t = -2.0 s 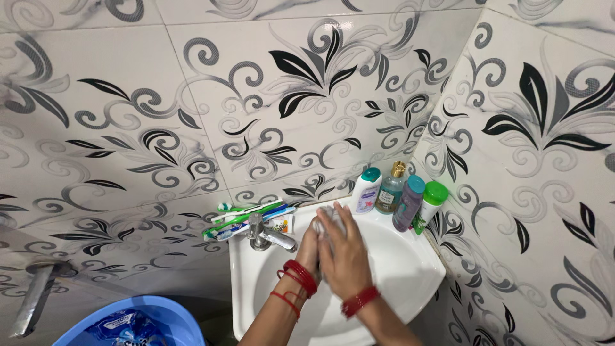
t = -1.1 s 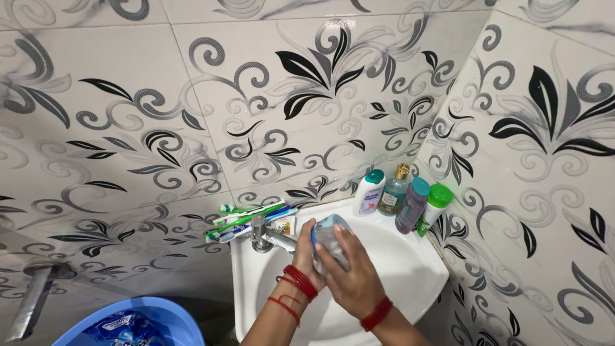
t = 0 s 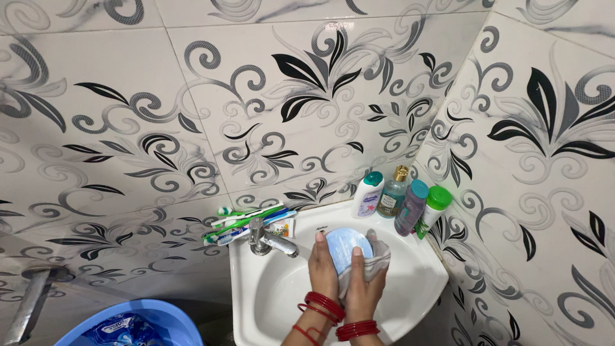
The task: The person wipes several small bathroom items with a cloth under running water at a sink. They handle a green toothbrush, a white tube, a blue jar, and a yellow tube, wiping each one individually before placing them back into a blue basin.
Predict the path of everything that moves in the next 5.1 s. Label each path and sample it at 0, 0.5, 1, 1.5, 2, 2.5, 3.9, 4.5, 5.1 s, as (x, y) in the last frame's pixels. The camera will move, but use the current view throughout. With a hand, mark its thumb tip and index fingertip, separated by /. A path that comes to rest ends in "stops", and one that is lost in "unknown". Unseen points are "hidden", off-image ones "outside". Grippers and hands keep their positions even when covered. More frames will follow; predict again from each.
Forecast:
blue round jar: (347, 250) (349, 256) (347, 237) (348, 248) (342, 231) (344, 255) (331, 239) (323, 237) (324, 247)
grey cloth: (373, 259) (374, 254) (366, 250) (372, 247) (361, 242) (367, 248) (325, 224) (338, 273) (323, 226)
left hand: (316, 236)/(335, 236) (341, 236)/(340, 241) (318, 226)/(330, 236) (337, 225)/(342, 230) (317, 218)/(326, 231) (333, 227)/(335, 239) (305, 224)/(331, 218) (296, 222)/(323, 219) (304, 228)/(330, 222)
right hand: (358, 251)/(373, 239) (356, 239)/(351, 226) (358, 233)/(361, 222) (353, 223)/(342, 220) (359, 222)/(355, 215) (347, 228)/(338, 224) (311, 248)/(312, 217) (344, 257)/(346, 231) (326, 242)/(316, 225)

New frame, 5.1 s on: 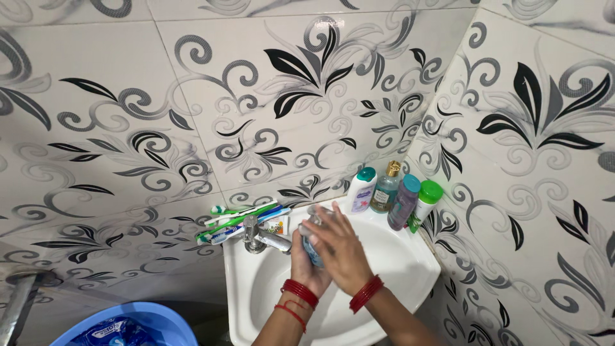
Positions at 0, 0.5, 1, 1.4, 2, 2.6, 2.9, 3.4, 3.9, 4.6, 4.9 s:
blue round jar: (316, 242) (313, 236) (337, 237) (322, 254) (243, 274) (240, 259) stops
grey cloth: (315, 223) (325, 246) (303, 229) (324, 265) (267, 316) (266, 299) (284, 298) (301, 277) (298, 277) (298, 264) (301, 265)
left hand: (296, 226)/(322, 219) (288, 223)/(316, 222) (300, 230)/(328, 232) (307, 240)/(327, 242) (213, 266)/(221, 277) (225, 259)/(205, 262) (222, 266)/(204, 250) (262, 249)/(253, 233) (283, 214)/(262, 213) (286, 253)/(290, 254) (293, 257)/(298, 253)
right hand: (319, 239)/(308, 222) (332, 263)/(324, 240) (301, 238)/(297, 231) (339, 225)/(334, 224) (260, 274)/(258, 275) (249, 285)/(266, 257) (281, 285)/(296, 269) (300, 253)/(295, 255) (298, 258)/(295, 258) (294, 260)/(295, 252) (301, 249)/(303, 263)

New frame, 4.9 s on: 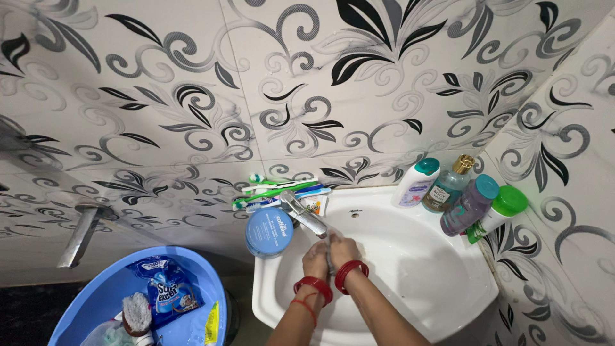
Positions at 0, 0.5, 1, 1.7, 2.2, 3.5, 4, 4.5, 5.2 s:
grey cloth: (329, 252) (340, 256) (342, 252) (319, 257) (310, 272) (383, 261) (385, 269) (386, 252) (405, 262)
left hand: (322, 241)/(328, 238) (326, 238)/(328, 253) (331, 269)/(326, 238) (326, 248)/(326, 248) (326, 248)/(320, 253) (369, 253)/(370, 244) (383, 288)/(376, 273) (369, 254)/(366, 249) (386, 240)/(384, 239)
right hand: (332, 235)/(332, 251) (340, 244)/(343, 246) (351, 243)/(347, 233) (348, 239)/(344, 230) (298, 232)/(295, 224) (375, 274)/(384, 272) (387, 257)/(387, 247) (386, 254)/(388, 246) (389, 278)/(390, 272)

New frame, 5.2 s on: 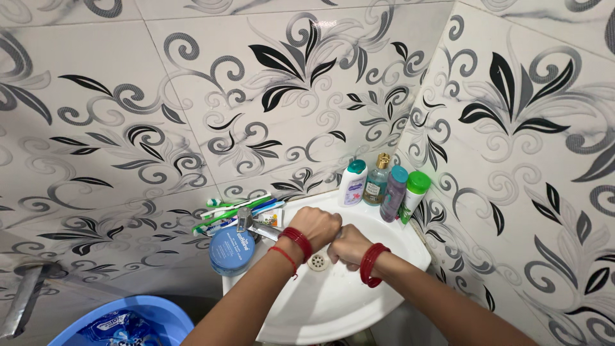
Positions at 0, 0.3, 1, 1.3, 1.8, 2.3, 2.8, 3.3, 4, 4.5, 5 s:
grey cloth: (338, 234) (351, 235) (400, 266) (399, 260) stops
yellow tube: outside outside outside outside outside outside outside outside outside (81, 324) (269, 285)
left hand: (329, 226)/(327, 226) (354, 250)/(341, 226) (365, 264)/(369, 263) (356, 278)/(355, 275) (237, 305)/(244, 300) outside outside outside outside (83, 338)/(125, 308) (263, 302)/(287, 281)
right hand: (337, 257)/(336, 252) (357, 247)/(362, 228) (428, 261)/(430, 259) (408, 270)/(396, 260) (223, 316)/(216, 303) outside (196, 345)/(195, 334) (181, 345)/(180, 340) outside/(43, 338) (43, 292)/(86, 267) (260, 236)/(273, 250)

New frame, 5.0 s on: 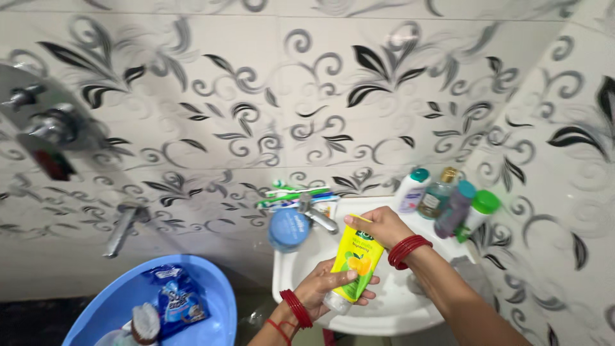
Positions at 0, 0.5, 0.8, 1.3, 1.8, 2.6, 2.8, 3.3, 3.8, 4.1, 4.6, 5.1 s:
grey cloth: (459, 279) (459, 279) (459, 279) (459, 279) (459, 279) (459, 279) (459, 279) (459, 279) (459, 279) (459, 279) (459, 279) (445, 274)
yellow tube: (354, 261) (385, 260) (378, 259) (361, 261) (337, 267) (345, 244) (345, 240) (341, 258) (346, 252) (337, 276) (350, 252) (363, 258)
left hand: (352, 272)/(366, 262) (359, 252)/(372, 265) (365, 253)/(363, 269) (353, 258)/(357, 268) (337, 255)/(340, 257) (330, 241)/(343, 247) (332, 236)/(342, 240) (331, 245)/(335, 259) (344, 248)/(342, 255) (345, 256)/(345, 254) (348, 262)/(349, 258) (370, 250)/(365, 243)
right hand: (347, 220)/(352, 236) (394, 230)/(403, 245) (378, 244)/(383, 246) (362, 245)/(368, 245) (298, 212)/(315, 199) (330, 265)/(336, 239) (331, 254)/(339, 228) (352, 236)/(366, 232) (339, 253)/(335, 254) (334, 210)/(339, 218) (308, 214)/(315, 221) (439, 283)/(445, 267)

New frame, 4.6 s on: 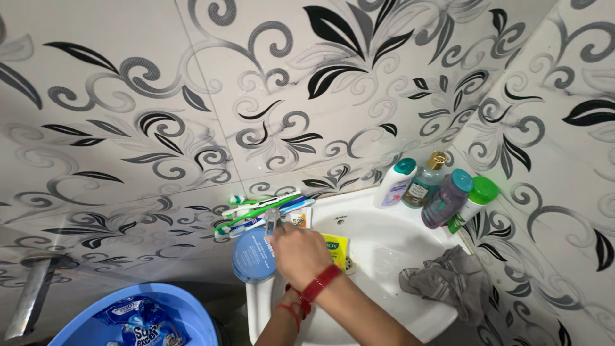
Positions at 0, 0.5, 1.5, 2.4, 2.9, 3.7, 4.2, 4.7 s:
grey cloth: (448, 281) (436, 273) (369, 276) (351, 243) (360, 275) (350, 208) (343, 253) (346, 212)
yellow tube: (332, 255) (348, 273) (351, 247) (346, 236) (343, 251) (346, 257) (339, 219) (369, 209)
left hand: (330, 268)/(331, 262) (354, 262)/(347, 255) (308, 210)/(351, 207) (315, 206)/(356, 210) (313, 198)/(343, 200) (336, 219)/(371, 224) (314, 206)/(347, 197) (317, 205)/(352, 204)
right hand: (271, 241)/(282, 246) (436, 289)/(440, 267) (410, 312)/(389, 287) (349, 268)/(378, 230) (367, 261)/(362, 252) (350, 232)/(353, 195) (355, 268)/(372, 238) (341, 244)/(345, 204)

